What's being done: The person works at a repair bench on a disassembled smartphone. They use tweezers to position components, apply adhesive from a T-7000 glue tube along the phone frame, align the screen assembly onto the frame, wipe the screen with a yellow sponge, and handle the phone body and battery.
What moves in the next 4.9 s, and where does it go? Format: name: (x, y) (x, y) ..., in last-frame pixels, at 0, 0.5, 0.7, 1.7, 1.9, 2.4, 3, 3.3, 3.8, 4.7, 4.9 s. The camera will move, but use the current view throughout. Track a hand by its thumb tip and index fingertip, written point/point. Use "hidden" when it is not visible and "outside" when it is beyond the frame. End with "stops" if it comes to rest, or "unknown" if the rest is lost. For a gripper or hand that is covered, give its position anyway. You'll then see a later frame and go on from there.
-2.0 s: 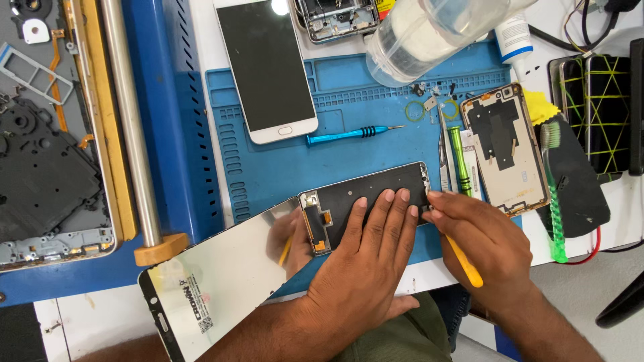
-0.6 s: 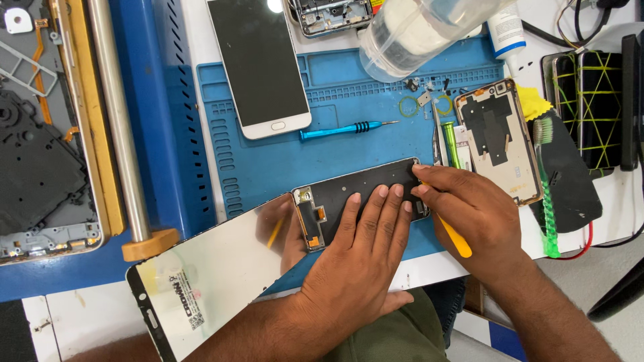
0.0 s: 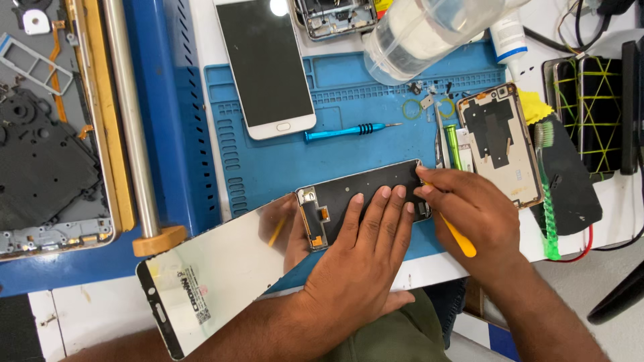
yellow curved tweezers: (451, 228) (453, 226) (467, 255) (492, 228) (493, 236) (493, 259) (506, 256) (493, 235) (446, 236) (507, 189) (497, 183)
white-bezel screen assembly: (223, 271) (223, 271) (223, 271) (223, 271) (223, 271) (223, 271) (223, 271) (223, 271) (234, 266) (380, 269) (380, 237)
left hand: (412, 298)/(402, 207) (412, 299)/(400, 206) (409, 299)/(399, 206) (410, 302)/(397, 208) (409, 300)/(398, 208) (406, 303)/(396, 210) (409, 300)/(405, 223) (381, 336)/(392, 313) (306, 276)/(277, 248) (372, 259)/(340, 210) (314, 248)/(289, 206)
right hand: (431, 201)/(424, 188) (428, 193)/(420, 188) (437, 228)/(436, 220) (453, 213)/(464, 216) (449, 217)/(458, 220) (462, 230)/(475, 225) (480, 230)/(480, 224) (476, 235)/(488, 231) (410, 244)/(415, 229) (491, 186)/(456, 176) (478, 185)/(458, 167)

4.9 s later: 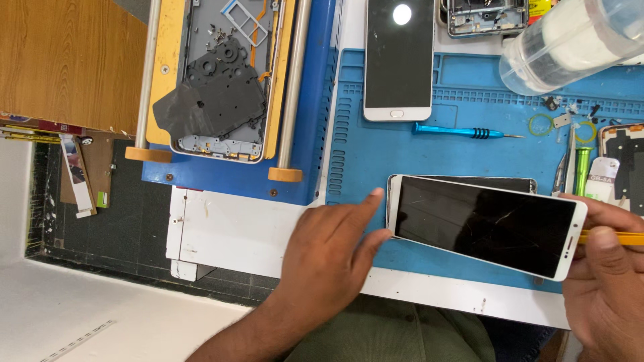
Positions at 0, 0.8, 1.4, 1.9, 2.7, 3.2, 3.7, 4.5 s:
yellow curved tweezers: (626, 238) (634, 216) (621, 242) (606, 270) (512, 189) (475, 191) (460, 184) (458, 224)
white-bezel screen assembly: (486, 226) (516, 215) (486, 224) (486, 224) (486, 224) (486, 224) (486, 224) (510, 223)
green screwdriver: (582, 179) (588, 165) (596, 197) stops
left hand: (387, 240)/(376, 193) (426, 301)/(433, 236) (428, 297)/(429, 232) (377, 268)/(372, 214) (396, 286)/(397, 231) (393, 258)/(374, 185) (397, 241)/(382, 182) (399, 243)/(387, 180)
right hand: (598, 233)/(575, 208) (596, 213)/(611, 191) (631, 229)/(635, 211) (604, 278)/(588, 244) (458, 178)/(470, 179) (431, 195)/(437, 182) (423, 187)/(430, 179) (417, 216)/(422, 218)

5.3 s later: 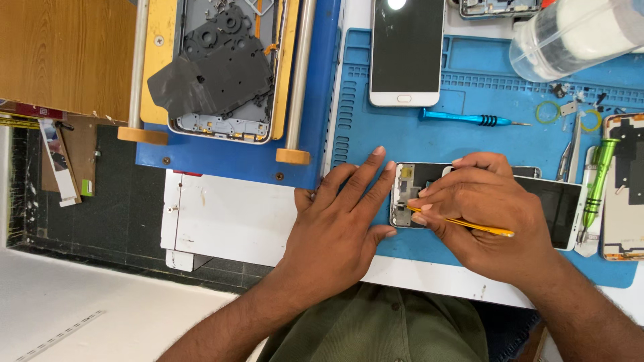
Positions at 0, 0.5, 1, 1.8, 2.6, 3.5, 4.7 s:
yellow curved tweezers: (460, 222) (458, 244) (458, 215) (462, 212) (459, 202) (455, 210) (461, 197)
white-bezel screen assembly: (523, 201) (518, 205) (549, 206) stops
left hand: (391, 233)/(388, 172) (389, 229)/(393, 173) (390, 229)/(385, 167) (393, 234)/(386, 171) (390, 234)/(380, 203) (385, 234)/(377, 201) (388, 234)/(375, 207)
right hand: (423, 218)/(423, 217) (419, 237)/(421, 240) (427, 211)/(424, 207) (419, 204)/(429, 211) (423, 200)/(423, 199) (423, 205)/(424, 207) (420, 203)/(431, 195)

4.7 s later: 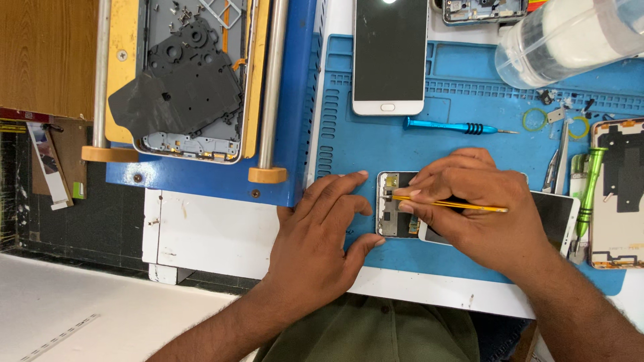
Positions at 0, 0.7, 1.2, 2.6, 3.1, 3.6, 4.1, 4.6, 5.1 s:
yellow curved tweezers: (449, 203) (448, 207) (502, 192) (400, 191) (404, 183) (420, 183) (419, 188) (419, 192) hidden
left hand: (377, 241)/(363, 213) (377, 243)/(361, 215) (374, 240)/(361, 215) (380, 237)/(364, 160) (385, 237)/(366, 157) (384, 235)/(373, 163) stops
right hand: (408, 209)/(418, 202) (405, 211)/(419, 206) (465, 202)/(470, 182) (438, 221)/(415, 188) (449, 208)/(419, 176) (429, 208)/(411, 178) (422, 208)/(411, 189) (418, 207)/(414, 193) (422, 237)/(413, 223)

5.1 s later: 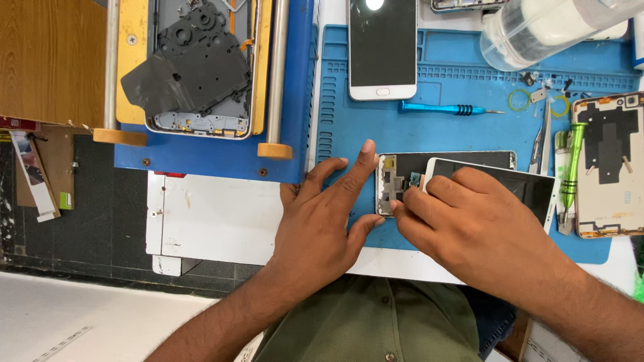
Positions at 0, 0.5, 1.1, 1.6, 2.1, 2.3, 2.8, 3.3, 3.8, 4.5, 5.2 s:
yellow curved tweezers: hidden hidden (517, 195) (573, 248) (552, 250) (548, 252) (524, 224) (500, 200) (479, 196) (479, 199) (479, 203)
white-bezel screen assembly: (500, 187) (500, 187) (500, 187) (500, 187) (500, 187) (500, 187) (496, 199) (462, 192) (445, 187) stops
left hand: (380, 221)/(367, 147) (395, 252)/(370, 150) (388, 231)/(367, 148) (385, 238)/(361, 154) (369, 243)/(349, 164) (363, 244)/(344, 163) (373, 235)/(352, 154) (378, 228)/(361, 147) (382, 225)/(365, 147) (378, 220)/(361, 205) (365, 212)/(364, 209)
right hand: (418, 220)/(409, 207) (443, 218)/(437, 215) (524, 216)/(504, 198) (568, 268)/(578, 252) (538, 258)/(552, 256) (525, 255)/(546, 246) (491, 257)/(502, 191) (475, 231)/(474, 165) (471, 223)/(461, 175) (467, 223)/(457, 176) (461, 222)/(452, 176)

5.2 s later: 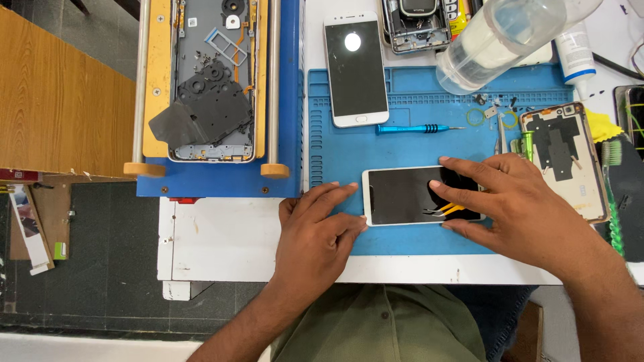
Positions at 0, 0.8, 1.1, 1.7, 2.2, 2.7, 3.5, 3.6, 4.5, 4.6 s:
yellow curved tweezers: (458, 207) (534, 229) (509, 218) stops
white-bezel screen assembly: (424, 195) (413, 194) (418, 192) (421, 193) (424, 196) (424, 198) (387, 167) (365, 158) (421, 196) (422, 194)
phone body frame with battery: (395, 195) (395, 195) (428, 196) (430, 194) (432, 198) (433, 200) (415, 169) (405, 159) (430, 198) (434, 196)
left hand: (359, 228)/(358, 226) (332, 226)/(345, 210) (401, 241)/(407, 173) (413, 237)/(425, 166) (416, 237)/(431, 168) (419, 234)/(434, 170) (389, 158)/(418, 142) (365, 141)/(413, 142) (420, 240)/(441, 165) (414, 235)/(436, 155)
right hand: (449, 230)/(434, 188) (531, 248)/(531, 218) (503, 232)/(505, 213) (458, 241)/(459, 199) (476, 237)/(469, 196) (496, 224)/(511, 198) (395, 246)/(421, 174) (371, 228)/(390, 172) (463, 231)/(456, 209) (445, 237)/(455, 207)

